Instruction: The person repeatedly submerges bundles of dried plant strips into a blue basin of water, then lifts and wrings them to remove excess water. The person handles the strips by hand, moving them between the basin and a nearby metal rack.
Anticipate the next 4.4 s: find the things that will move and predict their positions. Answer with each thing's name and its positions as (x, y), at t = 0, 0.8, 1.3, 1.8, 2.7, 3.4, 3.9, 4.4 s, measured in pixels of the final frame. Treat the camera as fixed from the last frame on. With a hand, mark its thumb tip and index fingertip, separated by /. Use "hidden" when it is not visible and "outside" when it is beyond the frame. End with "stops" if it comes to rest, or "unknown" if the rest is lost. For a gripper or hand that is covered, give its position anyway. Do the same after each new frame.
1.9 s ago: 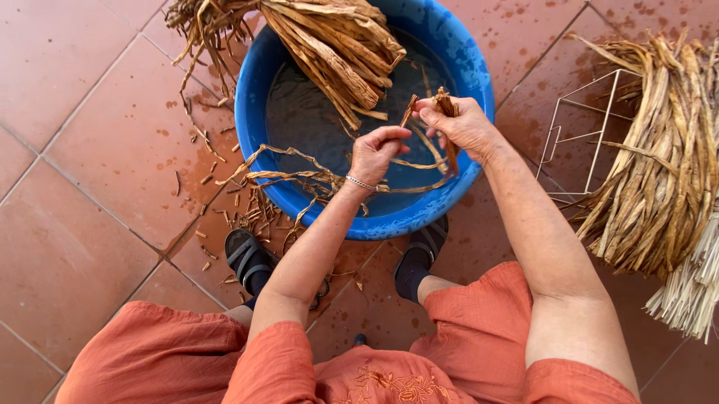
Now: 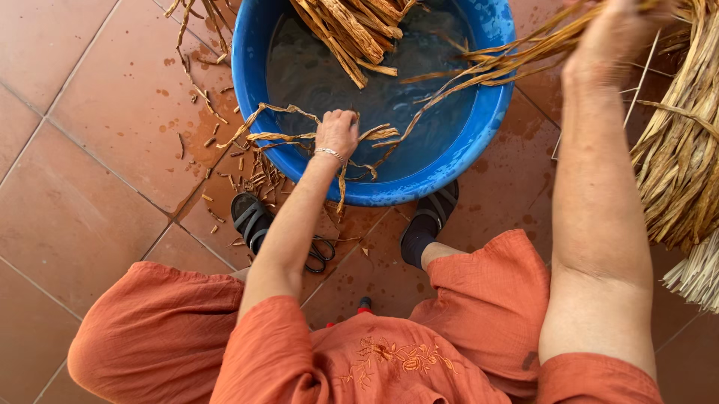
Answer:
loose bunch of wet brown plant strips: (539, 47) (454, 94) (450, 65) (461, 58) (536, 51) (564, 66) (578, 85) (593, 87)
left hand: (357, 122)/(353, 109) (409, 78)/(416, 67) (426, 35)/(431, 35) (453, 18)/(457, 28) (481, 103)/(475, 110) (450, 149)/(444, 154) (424, 175)/(422, 179) (384, 152)/(377, 158)
right hand: outside (425, 48)/(423, 55) (425, 25)/(420, 25) outside outside outside unknown

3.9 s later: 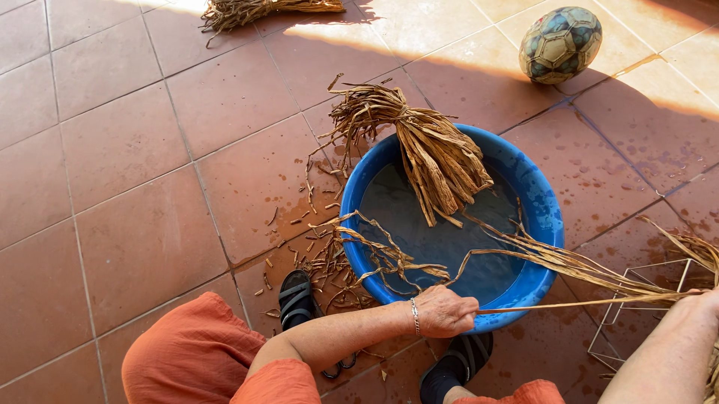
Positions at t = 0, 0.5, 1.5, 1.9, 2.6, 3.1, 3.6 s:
loose bunch of wet brown plant strips: (618, 286) (630, 296) (545, 263) (498, 250) (497, 224) (498, 227) (539, 211)
left hand: (469, 315)/(465, 318) (433, 283)/(424, 286) (425, 239)/(431, 231) (473, 216)/(478, 222) (500, 176)/(504, 194) (513, 190)/(518, 204) (536, 216)/(535, 229)

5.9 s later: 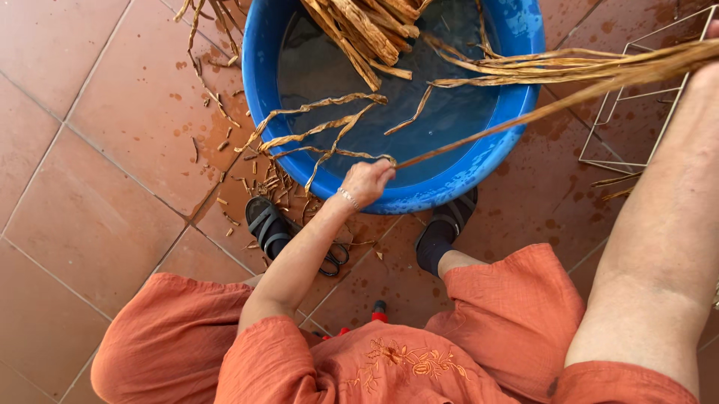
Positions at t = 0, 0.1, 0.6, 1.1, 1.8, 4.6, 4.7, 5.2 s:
loose bunch of wet brown plant strips: (601, 70) (600, 67) (519, 78) (457, 108) (465, 80) hidden (564, 69) (456, 116)
left hand: (395, 172)/(391, 174) (397, 173)/(389, 173) (386, 171)/(385, 162) (403, 94)/(406, 103) (451, 52)/(461, 67) (406, 162)/(410, 141) (394, 162)/(398, 142) (343, 113)/(341, 102)

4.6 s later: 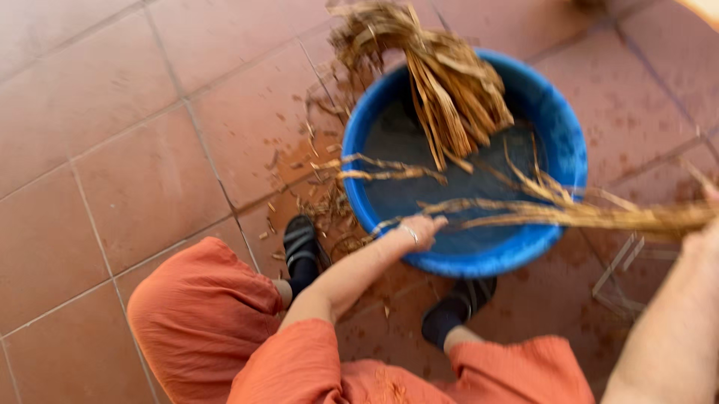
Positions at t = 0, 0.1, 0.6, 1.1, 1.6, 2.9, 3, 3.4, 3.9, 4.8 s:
loose bunch of wet brown plant strips: hidden (594, 212) (494, 217) (486, 228) (456, 205) (506, 193) (509, 191) (537, 190) (572, 203) (547, 211)
left hand: (439, 238)/(448, 223) (428, 235)/(438, 220) (400, 179)/(402, 171) (407, 174)/(411, 173) (453, 173)/(459, 181) (469, 215)/(471, 219) (472, 215)/(473, 220) (482, 221)/(482, 228) (469, 237)/(466, 241) (417, 216)/(414, 214)

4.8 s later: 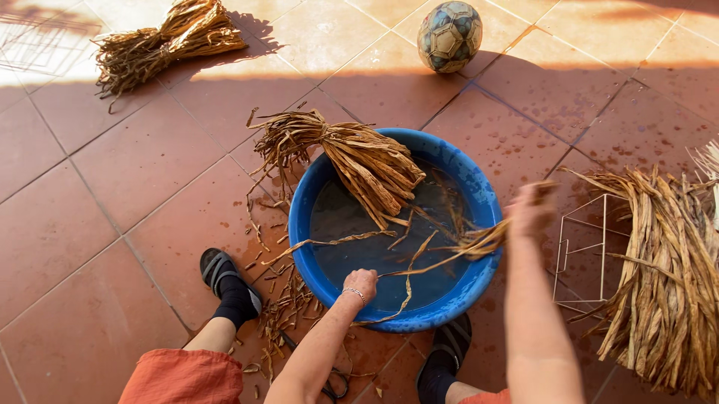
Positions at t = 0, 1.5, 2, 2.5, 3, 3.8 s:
loose bunch of wet brown plant strips: (485, 239) (429, 251) (421, 232) (427, 208) (422, 214) (469, 208)
left hand: (379, 278)/(376, 277) (397, 246)/(397, 242) (411, 211)/(415, 210) (424, 174)/(425, 163) (415, 177)/(423, 175) (447, 229)/(451, 236)
right hand: (529, 188)/(531, 189) (410, 237)/(408, 234) (407, 209)/(403, 209) (422, 153)/(421, 159) (417, 166)/(413, 171) (495, 157)/(490, 166)

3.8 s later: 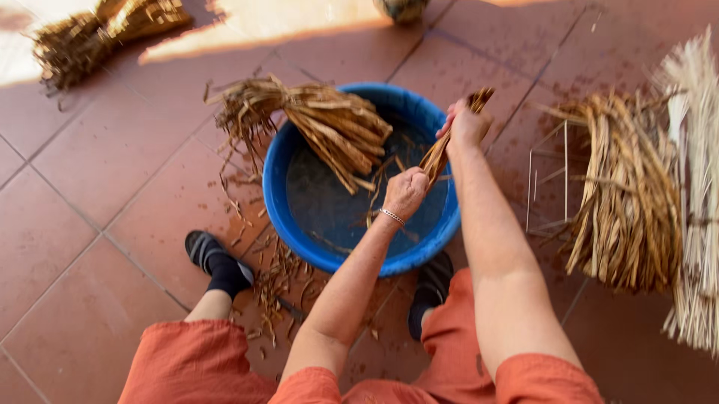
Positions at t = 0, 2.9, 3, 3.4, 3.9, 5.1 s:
loose bunch of wet brown plant strips: (438, 154) hidden (474, 181) (422, 188) (408, 184) (486, 162)
left hand: (419, 178)/(424, 184) (391, 238)/(385, 221) (394, 247)/(390, 241) (372, 181)/(381, 182) (396, 164)/(397, 153) (441, 217)/(440, 220)

